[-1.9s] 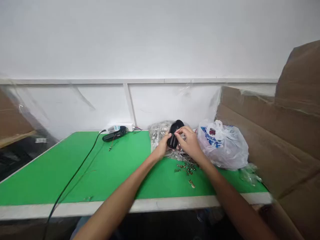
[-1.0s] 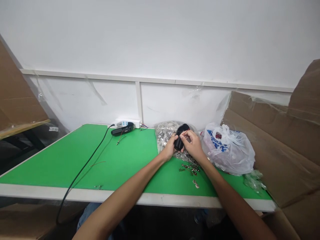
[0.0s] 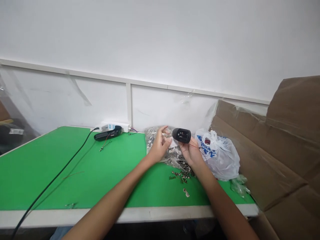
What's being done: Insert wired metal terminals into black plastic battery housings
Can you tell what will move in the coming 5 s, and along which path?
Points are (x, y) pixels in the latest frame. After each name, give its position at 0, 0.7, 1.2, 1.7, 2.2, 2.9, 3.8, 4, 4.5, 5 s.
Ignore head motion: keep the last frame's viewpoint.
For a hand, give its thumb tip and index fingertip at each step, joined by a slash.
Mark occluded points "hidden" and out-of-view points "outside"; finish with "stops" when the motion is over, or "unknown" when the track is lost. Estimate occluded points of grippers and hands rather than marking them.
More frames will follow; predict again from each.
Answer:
black plastic battery housing: (182, 135) (175, 140) (175, 141) (174, 142) (173, 138) (169, 135) (167, 138) (167, 138) (168, 139) (169, 139)
left hand: (172, 137)/(168, 126) (175, 147)/(176, 132) (176, 149)/(177, 135) (175, 150)/(177, 134) (176, 145)/(174, 131) (166, 133)/(168, 134) (170, 133)/(169, 138) (170, 133)/(169, 138) (173, 135)/(170, 138) (173, 136)/(170, 139)
right hand: (182, 135)/(184, 135) (177, 137)/(176, 139) (175, 138)/(178, 143) (177, 138)/(177, 142) (177, 136)/(176, 138) (181, 134)/(175, 132) (179, 137)/(171, 134) (179, 137)/(172, 135) (186, 139)/(172, 135) (186, 133)/(171, 132)

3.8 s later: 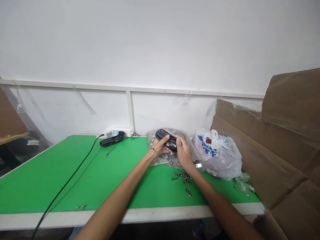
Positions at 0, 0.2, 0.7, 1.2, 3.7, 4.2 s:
black plastic battery housing: (167, 140) (167, 140) (168, 140) (170, 141) (185, 148) (186, 136)
left hand: (170, 134)/(170, 140) (170, 135)/(170, 140) (173, 136)/(170, 139) (173, 137)/(171, 140) (180, 153)/(186, 138) (169, 142)/(174, 132)
right hand: (178, 138)/(172, 136) (178, 138)/(172, 136) (185, 140)/(172, 137) (185, 134)/(172, 134) unknown

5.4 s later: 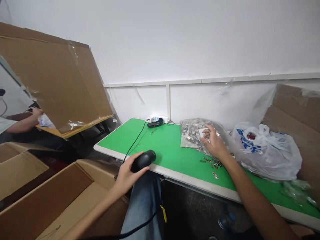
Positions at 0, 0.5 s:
left hand: (149, 164)/(144, 152) (133, 149)/(147, 153)
right hand: (202, 138)/(205, 125) (210, 132)/(212, 124)

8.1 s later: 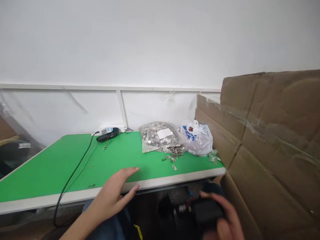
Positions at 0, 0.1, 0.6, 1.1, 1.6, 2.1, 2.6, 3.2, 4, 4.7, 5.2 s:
black plastic battery housing: (193, 212) (172, 171) (158, 124) (161, 128) (158, 129) (158, 129) (166, 120) (147, 122) (148, 123) (118, 146) (117, 154)
left hand: (133, 186)/(136, 171) (142, 172)/(142, 155) (147, 119)/(152, 122) (160, 139)/(157, 124) (154, 133)/(156, 124) (154, 132)/(156, 124) (161, 130)/(160, 136) (150, 123)/(149, 126) (148, 125)/(149, 125) (137, 127)/(132, 124) (131, 138)/(130, 134)
right hand: (196, 198)/(196, 177) (191, 167)/(190, 159) (159, 117)/(162, 123) (163, 127)/(164, 126) (160, 128)/(161, 127) (161, 128)/(162, 127) (165, 124)/(171, 121) (156, 141)/(158, 137) (164, 155)/(158, 158) (162, 142)/(159, 142) (162, 139)/(158, 138)

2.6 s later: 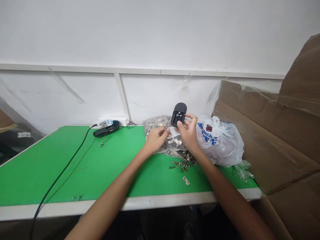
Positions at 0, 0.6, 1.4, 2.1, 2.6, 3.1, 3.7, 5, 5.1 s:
black plastic battery housing: (178, 115) (152, 116) (153, 117) (115, 144) (116, 152) (153, 136) (175, 116) (168, 122) (168, 122)
small metal terminal: hidden hidden hidden (169, 142) (168, 134) (162, 153) (172, 130) (168, 133) (169, 132)
left hand: (170, 128)/(168, 135) (156, 117)/(155, 121) (154, 119)/(155, 120) (139, 121)/(134, 117) (133, 134)/(132, 129) (150, 120)/(148, 117) (168, 122)/(170, 135) (168, 129)/(169, 131) (168, 128)/(169, 130)
right hand: (177, 121)/(185, 117) (163, 142)/(166, 137) (173, 161)/(164, 163) (171, 143)/(167, 143) (170, 140)/(166, 137) (163, 154)/(161, 151) (172, 131)/(170, 128) (169, 133)/(169, 132) (169, 133)/(169, 131)

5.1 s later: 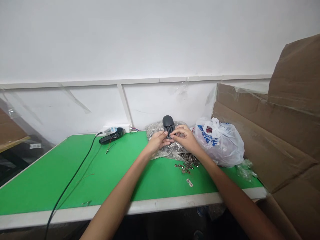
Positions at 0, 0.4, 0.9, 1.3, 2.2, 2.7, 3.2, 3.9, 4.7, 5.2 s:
black plastic battery housing: (169, 126) (169, 125) (170, 129) (170, 129) (162, 135) (164, 151) (163, 153) (165, 155) (158, 127) (159, 126)
left hand: (170, 132)/(170, 134) (170, 132)/(170, 133) (170, 133)/(170, 133) (169, 133)/(168, 133) (153, 124)/(155, 122) (169, 134)/(170, 135) (170, 137)/(168, 141) (172, 139)/(168, 145) (152, 129)/(151, 126) (151, 127)/(153, 126)
right hand: (171, 136)/(170, 135) (171, 136)/(170, 135) (173, 139)/(169, 136) (173, 139)/(170, 138) (177, 134)/(177, 124) (173, 141)/(168, 136) (172, 143)/(168, 140) (173, 143)/(170, 142) (178, 168)/(176, 164) (179, 165)/(176, 166)

